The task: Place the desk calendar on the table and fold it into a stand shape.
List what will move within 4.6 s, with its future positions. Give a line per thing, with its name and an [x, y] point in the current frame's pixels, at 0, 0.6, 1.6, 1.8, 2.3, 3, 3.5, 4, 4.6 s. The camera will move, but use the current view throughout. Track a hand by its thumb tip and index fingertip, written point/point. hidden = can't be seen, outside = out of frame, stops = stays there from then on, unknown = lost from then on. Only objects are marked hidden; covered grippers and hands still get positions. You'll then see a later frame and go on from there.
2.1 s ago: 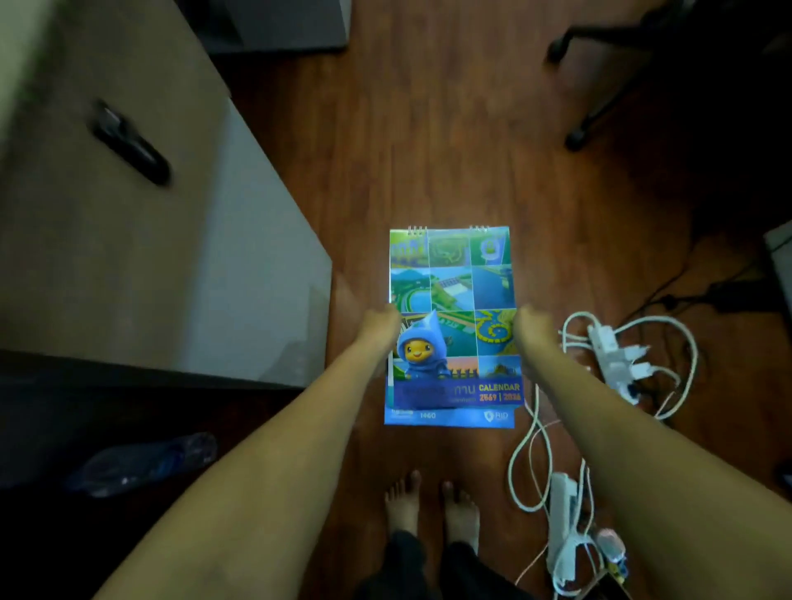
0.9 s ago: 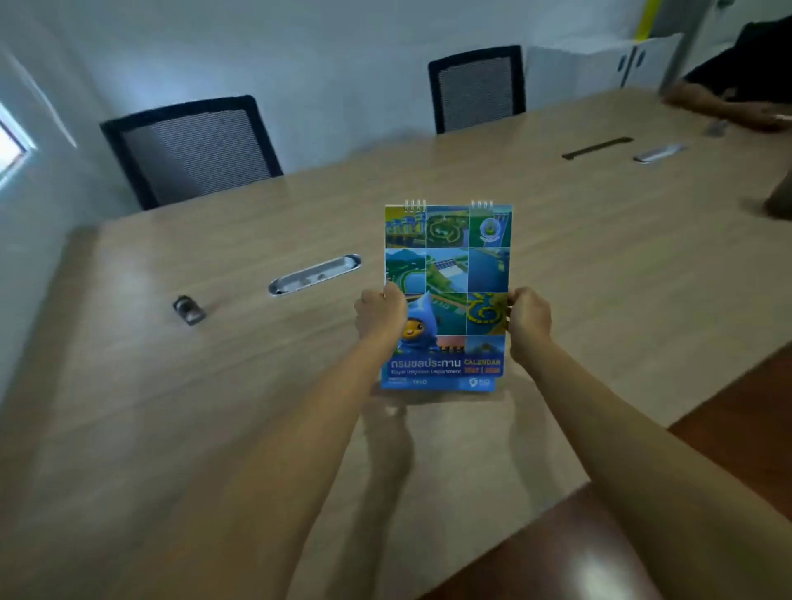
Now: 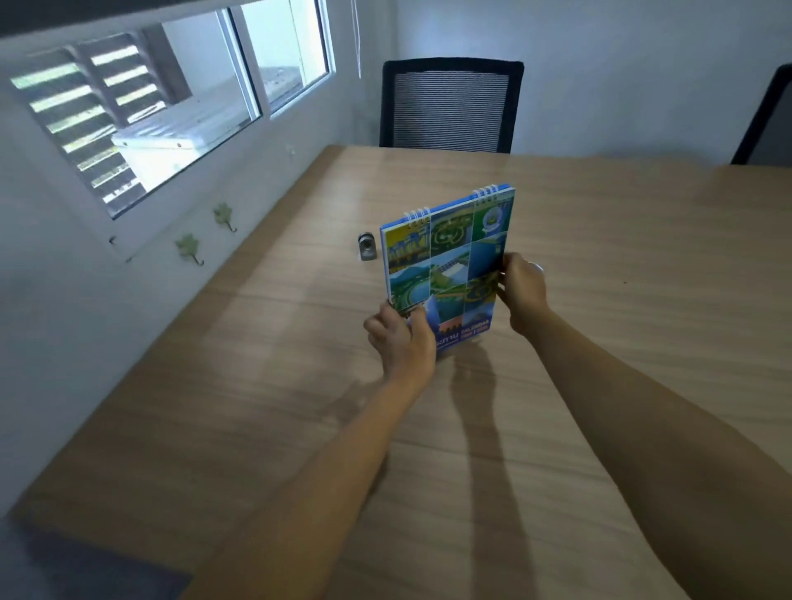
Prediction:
blue spiral-bound desk calendar: [449, 272] [449, 295] [436, 296] [425, 295] [426, 291] [426, 277] [438, 283] [448, 283] [448, 284]
left hand: [417, 307]/[398, 305] [411, 305]/[424, 282] [382, 300]/[389, 284] [369, 296]/[374, 281] [366, 288]/[372, 276] [412, 302]/[377, 290] [394, 281]/[380, 272] [388, 260]/[407, 263] [389, 272]/[413, 280]
right hand: [504, 262]/[495, 270] [484, 189]/[469, 215] [437, 196]/[461, 216] [420, 194]/[440, 221] [421, 190]/[452, 219] [508, 190]/[491, 208] [516, 214]/[483, 230] [525, 262]/[500, 266] [509, 294]/[500, 286]

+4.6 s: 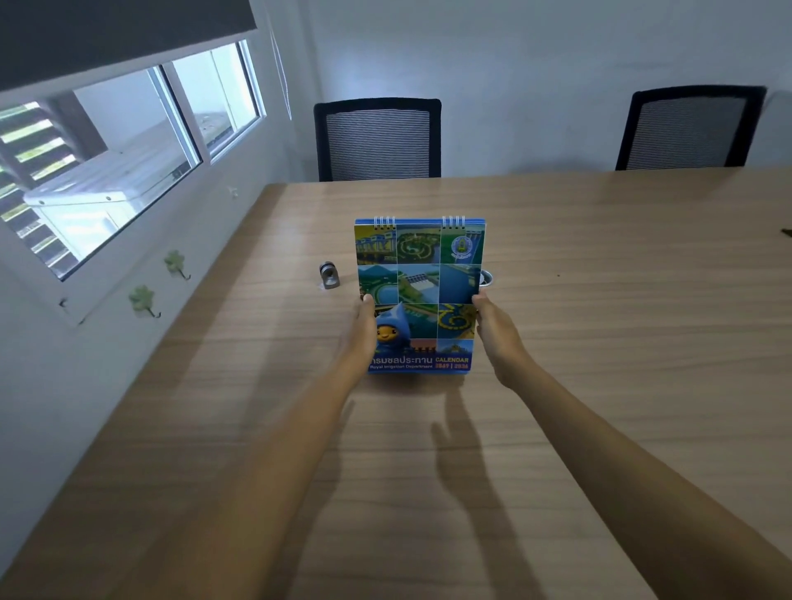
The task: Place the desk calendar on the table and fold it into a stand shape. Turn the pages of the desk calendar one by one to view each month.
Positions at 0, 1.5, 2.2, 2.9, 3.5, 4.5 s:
blue spiral-bound desk calendar: [420, 297] [424, 323] [421, 290] [420, 300] [422, 322] [421, 298]
left hand: [366, 293]/[386, 298] [337, 267]/[350, 288] [371, 182]/[388, 182] [376, 232]/[342, 219] [339, 251]/[364, 278] [406, 238]/[392, 209]
right hand: [475, 297]/[464, 291] [496, 289]/[486, 296] [480, 221]/[476, 175] [478, 246]/[477, 226] [494, 275]/[474, 277] [447, 243]/[458, 206]

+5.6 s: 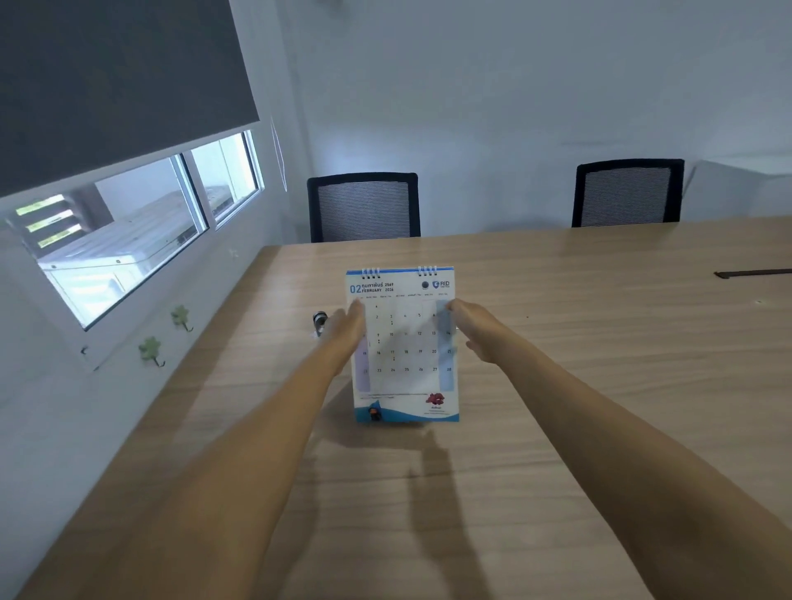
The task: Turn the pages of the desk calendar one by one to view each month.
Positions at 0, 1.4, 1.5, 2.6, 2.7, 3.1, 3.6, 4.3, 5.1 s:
left hand: [358, 300]/[374, 317] [381, 268]/[371, 254] [362, 267]/[350, 264] [333, 258]/[354, 262] [346, 247]/[365, 253] [375, 283]/[364, 258] [362, 274]/[343, 278] [356, 294]/[360, 330] [367, 270]/[361, 251]
right hand: [448, 307]/[443, 313] [418, 278]/[430, 251] [432, 275]/[449, 255] [476, 259]/[465, 254] [461, 254]/[449, 252] [433, 286]/[438, 259] [442, 285]/[459, 266] [456, 307]/[449, 312] [426, 267]/[432, 246]

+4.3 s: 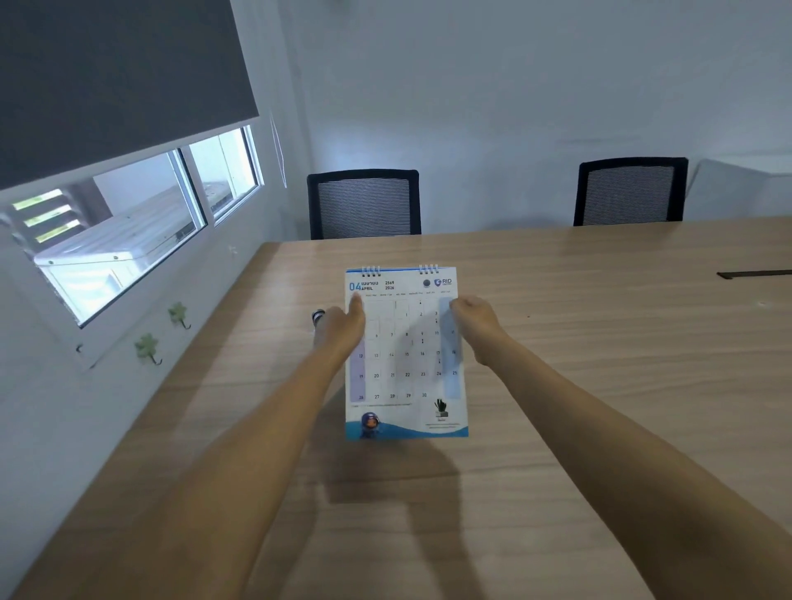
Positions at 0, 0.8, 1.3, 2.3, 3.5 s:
blue spiral-bound desk calendar: [405, 351] [403, 335] stops
left hand: [355, 293]/[359, 330] [366, 269]/[360, 249] [372, 277]/[348, 259] [318, 261]/[350, 290] [381, 286]/[359, 258]
right hand: [457, 307]/[449, 312] [427, 266]/[433, 245] [433, 271]/[444, 259] [476, 273]/[456, 280] [429, 284]/[442, 252]

